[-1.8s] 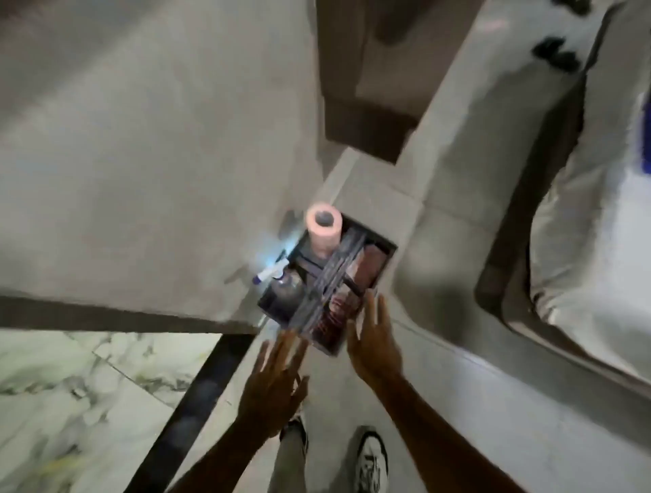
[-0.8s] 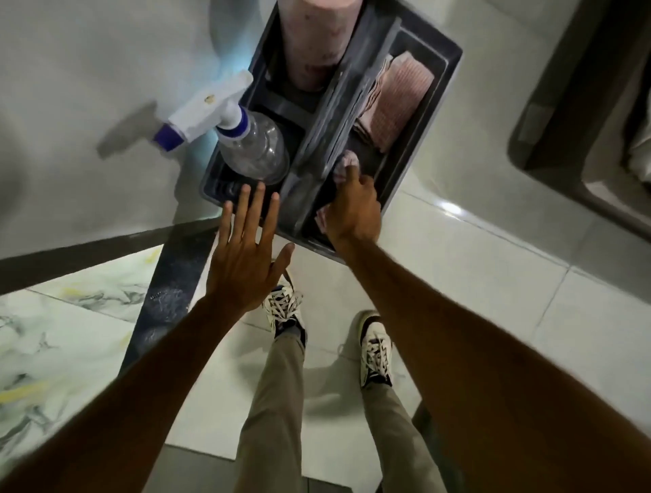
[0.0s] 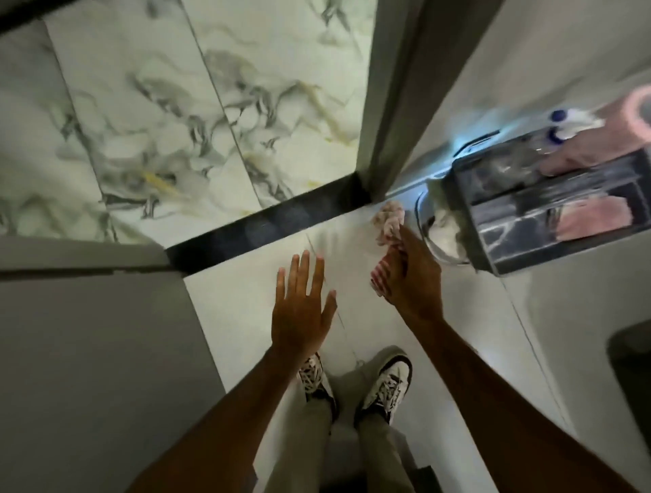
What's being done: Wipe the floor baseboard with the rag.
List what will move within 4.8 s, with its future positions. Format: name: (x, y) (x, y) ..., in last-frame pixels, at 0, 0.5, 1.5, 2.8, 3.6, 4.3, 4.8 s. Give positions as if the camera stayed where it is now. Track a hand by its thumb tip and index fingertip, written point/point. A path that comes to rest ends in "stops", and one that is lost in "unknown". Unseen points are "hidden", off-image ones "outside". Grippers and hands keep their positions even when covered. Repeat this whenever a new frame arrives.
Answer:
red and white striped rag: (388, 244) (334, 216) (306, 189) (342, 209) (281, 204) (256, 235) (220, 237)
left hand: (333, 289)/(318, 257) (301, 270)/(294, 250) (298, 261)/(292, 243) (295, 258)/(285, 241) (278, 269)/(267, 256) (258, 281)/(246, 271) (238, 283)/(221, 277)
right hand: (392, 244)/(388, 237) (337, 223)/(337, 210) (303, 201)/(305, 185) (337, 219)/(342, 205) (275, 217)/(278, 200) (263, 251)/(253, 238) (227, 252)/(216, 239)

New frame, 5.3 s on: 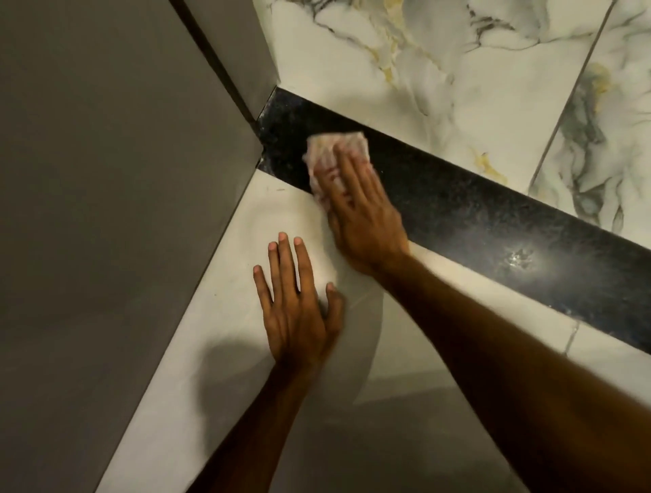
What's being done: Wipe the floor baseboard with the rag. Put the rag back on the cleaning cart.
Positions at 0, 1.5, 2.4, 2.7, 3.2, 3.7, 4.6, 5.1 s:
red and white striped rag: (336, 161) (279, 114) (286, 151) (282, 133) (405, 138) (624, 233) outside outside
left hand: (326, 282)/(293, 244) (327, 280)/(298, 244) (325, 281)/(299, 246) (329, 279)/(301, 245) (350, 290)/(331, 252) (450, 343)/(457, 293) (526, 360)/(538, 309) unknown
right hand: (328, 206)/(329, 159) (290, 159)/(269, 108) (301, 199)/(272, 155) (285, 181)/(268, 132) (383, 178)/(393, 127) (576, 265)/(621, 220) outside outside

